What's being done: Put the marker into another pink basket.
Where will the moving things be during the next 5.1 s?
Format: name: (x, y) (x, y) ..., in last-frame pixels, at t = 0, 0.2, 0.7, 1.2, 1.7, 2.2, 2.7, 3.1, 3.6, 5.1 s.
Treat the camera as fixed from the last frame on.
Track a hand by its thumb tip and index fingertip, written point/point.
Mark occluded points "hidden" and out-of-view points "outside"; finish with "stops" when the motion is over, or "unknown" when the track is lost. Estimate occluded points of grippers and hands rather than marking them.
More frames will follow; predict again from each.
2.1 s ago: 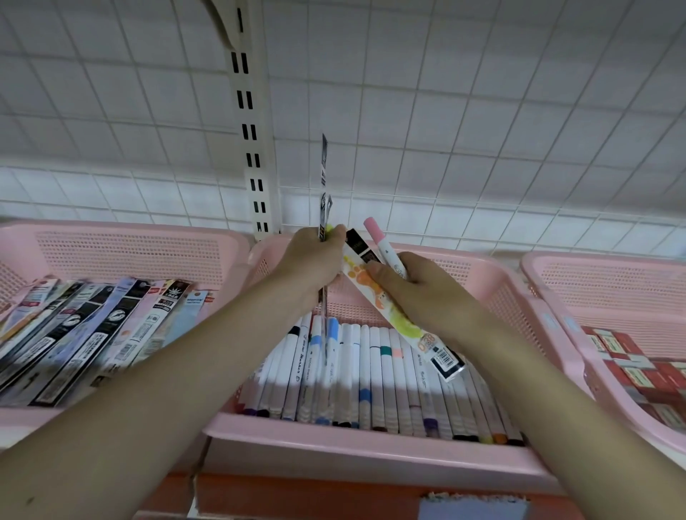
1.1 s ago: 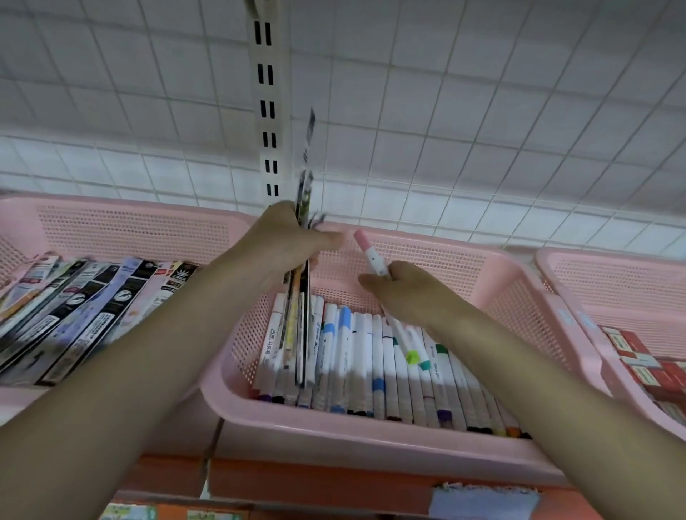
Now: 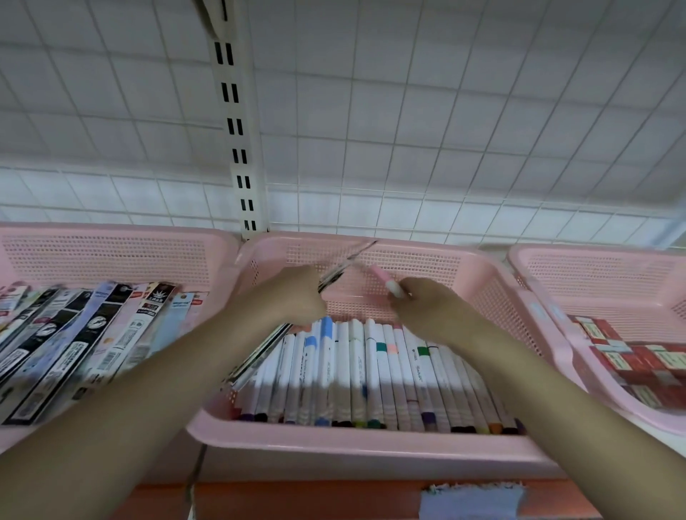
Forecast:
white marker with pink cap: (399, 292) (408, 330) (401, 368) hidden hidden hidden hidden hidden hidden hidden
yellow-green refill packet: (277, 335) (280, 333) (258, 275) (91, 279) outside (16, 317) (57, 345) stops
white refill packet with black top: (322, 284) (326, 285) (233, 162) (30, 147) outside (17, 240) (62, 277) (19, 267) (36, 277) (2, 287)
silver and black refill packet: hidden hidden (264, 251) (82, 254) (40, 268) (114, 329) (141, 334) (121, 314) (162, 320) (126, 338)
black refill packet marked 5: hidden hidden hidden hidden hidden (96, 346) (133, 344) (93, 318) (77, 348) (51, 348)
left hand: (312, 302)/(310, 315) (322, 298)/(315, 313) (257, 194)/(269, 192) (77, 182)/(84, 188) outside (33, 269)/(51, 269) (72, 307)/(66, 298) (16, 278)/(33, 255) (50, 295)/(40, 299) (8, 279)/(4, 292)
right hand: (391, 294)/(392, 315) (393, 318)/(396, 290) (349, 275)/(343, 273) (163, 207)/(162, 226) (42, 180)/(36, 195) (91, 259)/(93, 260) (119, 290)/(145, 254) (109, 268)/(119, 231) (126, 280)/(151, 245) (63, 342)/(110, 334)

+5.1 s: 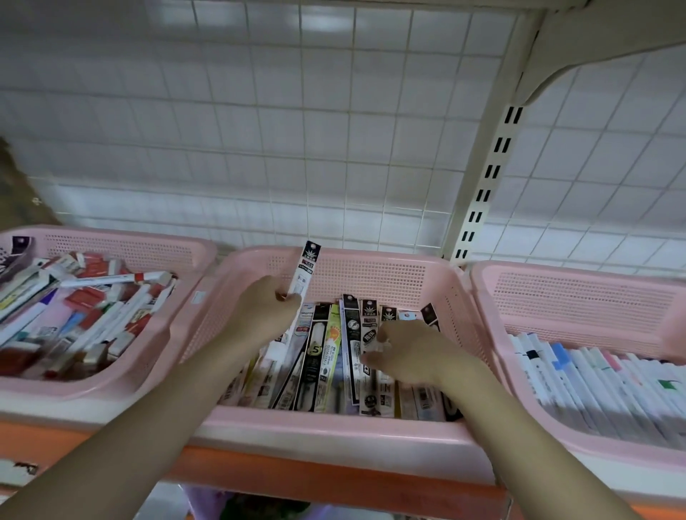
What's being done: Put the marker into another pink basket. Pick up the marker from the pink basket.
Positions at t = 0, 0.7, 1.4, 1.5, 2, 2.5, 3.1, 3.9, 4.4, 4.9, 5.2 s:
handful of red and white erasers: hidden hidden hidden hidden hidden hidden hidden (131, 294) (134, 291) (120, 304) (88, 301)
left hand: (295, 294)/(297, 304) (224, 275)/(211, 287) (66, 358)/(91, 313) (62, 364)/(96, 307) (50, 364)/(94, 336) (57, 356)/(100, 325) (46, 356)/(82, 332) (74, 286)/(73, 277) (69, 328)/(39, 271) (24, 320)/(36, 302) (23, 313)/(49, 268)
right hand: (360, 350)/(372, 345) (261, 297)/(266, 297) (88, 354)/(115, 304) (90, 356)/(121, 311) (73, 361)/(120, 321) (56, 367)/(120, 326) (83, 333)/(81, 332) (101, 316)/(148, 279) (130, 304)/(154, 284) (99, 311)/(124, 295) (62, 300)/(102, 293)

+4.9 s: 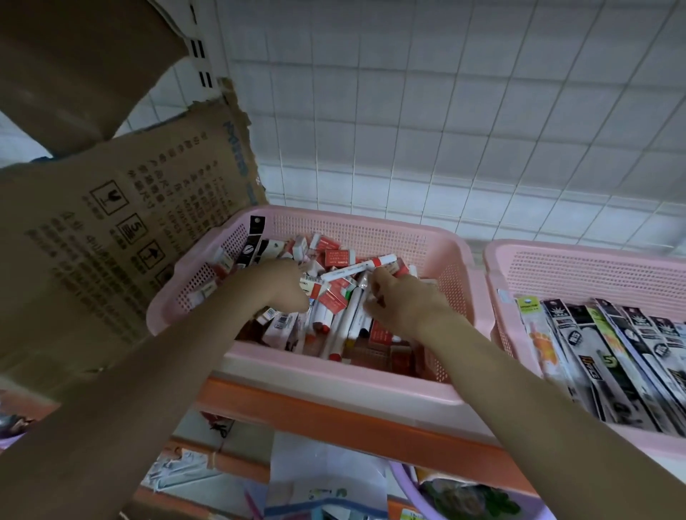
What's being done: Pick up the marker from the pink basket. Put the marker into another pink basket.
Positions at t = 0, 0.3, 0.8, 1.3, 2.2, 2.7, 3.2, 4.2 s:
white marker with lime tip: hidden hidden hidden hidden (281, 246) (281, 209) (594, 215) outside
pale pink refill packet: hidden hidden hidden hidden (259, 270) (259, 242) (557, 268) outside
pink cartoon refill packet: hidden hidden hidden hidden hidden (281, 276) (588, 330) outside
handful of red and white erasers: (377, 292) (356, 287) (336, 295) (332, 293) (337, 295) (338, 284) outside outside
left hand: (296, 301)/(288, 282) (291, 293)/(294, 248) (291, 294)/(314, 255) (273, 288)/(281, 282) (264, 257)/(276, 236) (275, 229)/(263, 228) (588, 271)/(559, 267) outside
right hand: (365, 297)/(373, 282) (342, 285)/(359, 279) (326, 300)/(340, 278) (319, 311)/(332, 289) (309, 292)/(329, 290) (313, 281)/(339, 292) outside outside

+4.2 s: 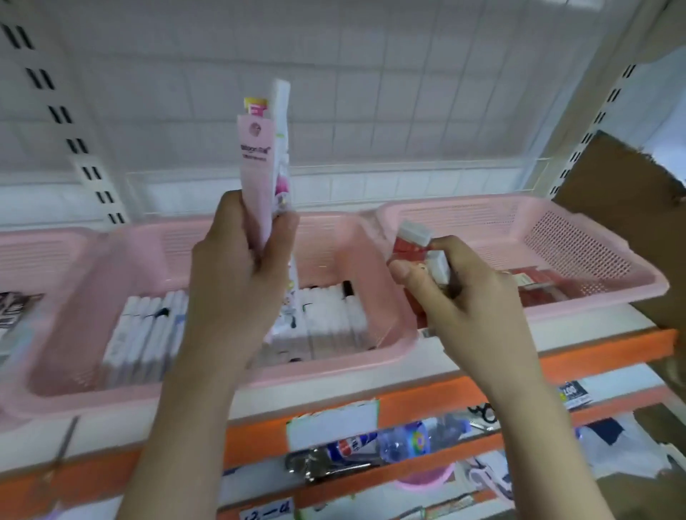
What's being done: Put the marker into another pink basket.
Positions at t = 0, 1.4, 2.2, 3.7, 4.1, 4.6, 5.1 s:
white marker with lime tip: (281, 155) (484, 176) hidden (451, 233) (454, 244) (465, 258) (470, 256)
pale pink refill packet: (259, 214) (484, 224) (441, 268) (447, 236) (447, 247) (457, 260) (463, 257)
pink cartoon refill packet: (283, 236) (498, 213) hidden hidden hidden hidden hidden
handful of red and white erasers: (420, 266) (541, 231) (519, 268) (492, 255) (481, 253) (506, 251) (511, 257)
left hand: (286, 212)/(270, 223) (497, 188)/(506, 184) (446, 287)/(434, 273) (450, 249)/(444, 244) (441, 269)/(438, 265) (467, 279)/(455, 270) (474, 287)/(467, 273)
right hand: (398, 265)/(411, 268) (525, 227)/(517, 231) (513, 275)/(498, 275) (484, 268)/(481, 261) (484, 268)/(459, 253) (506, 258)/(488, 244) (497, 253)/(500, 254)

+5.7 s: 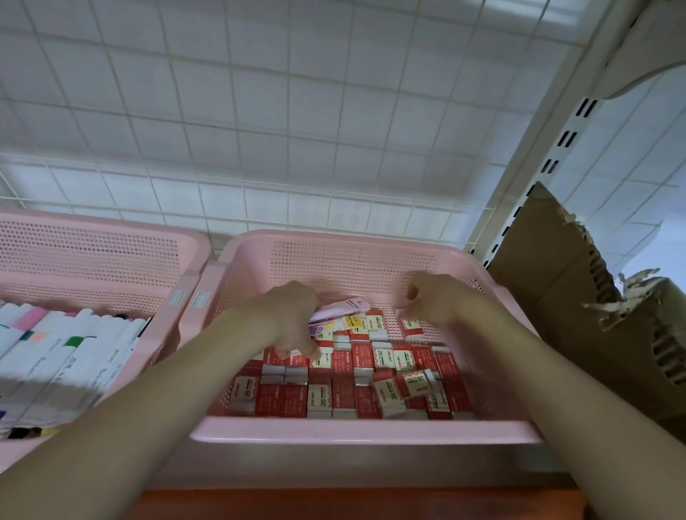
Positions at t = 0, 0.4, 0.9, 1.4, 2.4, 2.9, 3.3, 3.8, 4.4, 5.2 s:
white marker with lime tip: (327, 314) (324, 312) (326, 309) (358, 345) (339, 320) (339, 311) (314, 274) (305, 287) (302, 290) (303, 295)
pale pink refill packet: (315, 315) (313, 312) (315, 309) (343, 345) (329, 322) (326, 312) (301, 267) (294, 280) (281, 281) (293, 291)
yellow refill packet: (332, 326) (326, 323) (325, 319) (357, 359) (346, 329) (338, 321) (312, 283) (302, 295) hidden hidden
handful of red and white erasers: (411, 322) (396, 329) (406, 383) (407, 365) (413, 320) (413, 330) (394, 327) (382, 330) stops
left hand: (317, 357)/(309, 331) (317, 360)/(311, 329) (323, 355)/(319, 326) (339, 387)/(331, 366) (340, 369)/(324, 341) (336, 359)/(321, 333) (297, 293)/(296, 268) (274, 292)/(285, 277) (273, 288)/(279, 283) (276, 305)/(283, 294)
right hand: (400, 312)/(405, 301) (396, 315)/(384, 306) (386, 370)/(393, 353) (403, 379)/(397, 363) (417, 337)/(409, 312) (422, 333)/(406, 329) (387, 327)/(378, 310) (373, 341)/(367, 315) (373, 345)/(362, 328) (374, 338)/(362, 314)

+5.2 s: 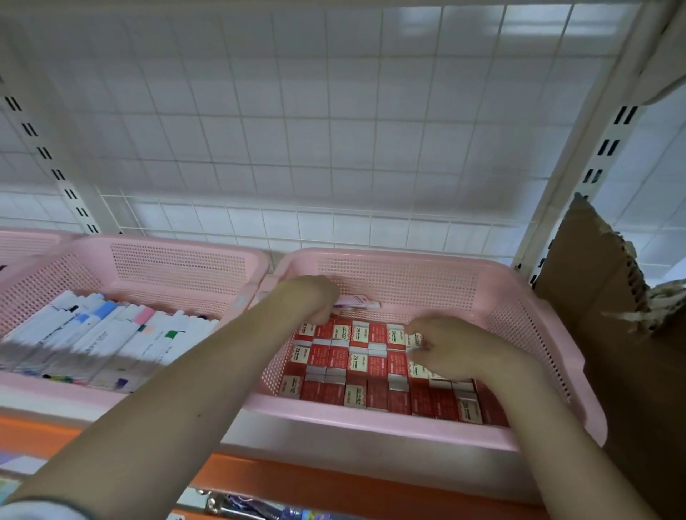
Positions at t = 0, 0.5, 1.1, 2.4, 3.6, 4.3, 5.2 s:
white marker with lime tip: (343, 303) (226, 206) (116, 274) (133, 340) hidden hidden hidden
pale pink refill packet: (334, 300) (212, 215) (85, 282) (43, 270) outside outside outside
pink cartoon refill packet: hidden hidden hidden (54, 258) outside outside outside
yellow refill packet: hidden hidden (74, 302) (44, 285) outside outside outside
handful of red and white erasers: (414, 339) (457, 341) (457, 341) hidden hidden hidden hidden
left hand: (319, 312)/(327, 303) (225, 217)/(208, 217) (101, 279)/(92, 297) (59, 259)/(56, 281) outside outside outside
right hand: (405, 345)/(397, 323) (289, 273)/(286, 284) (148, 266)/(148, 280) (153, 305)/(156, 317) outside outside outside

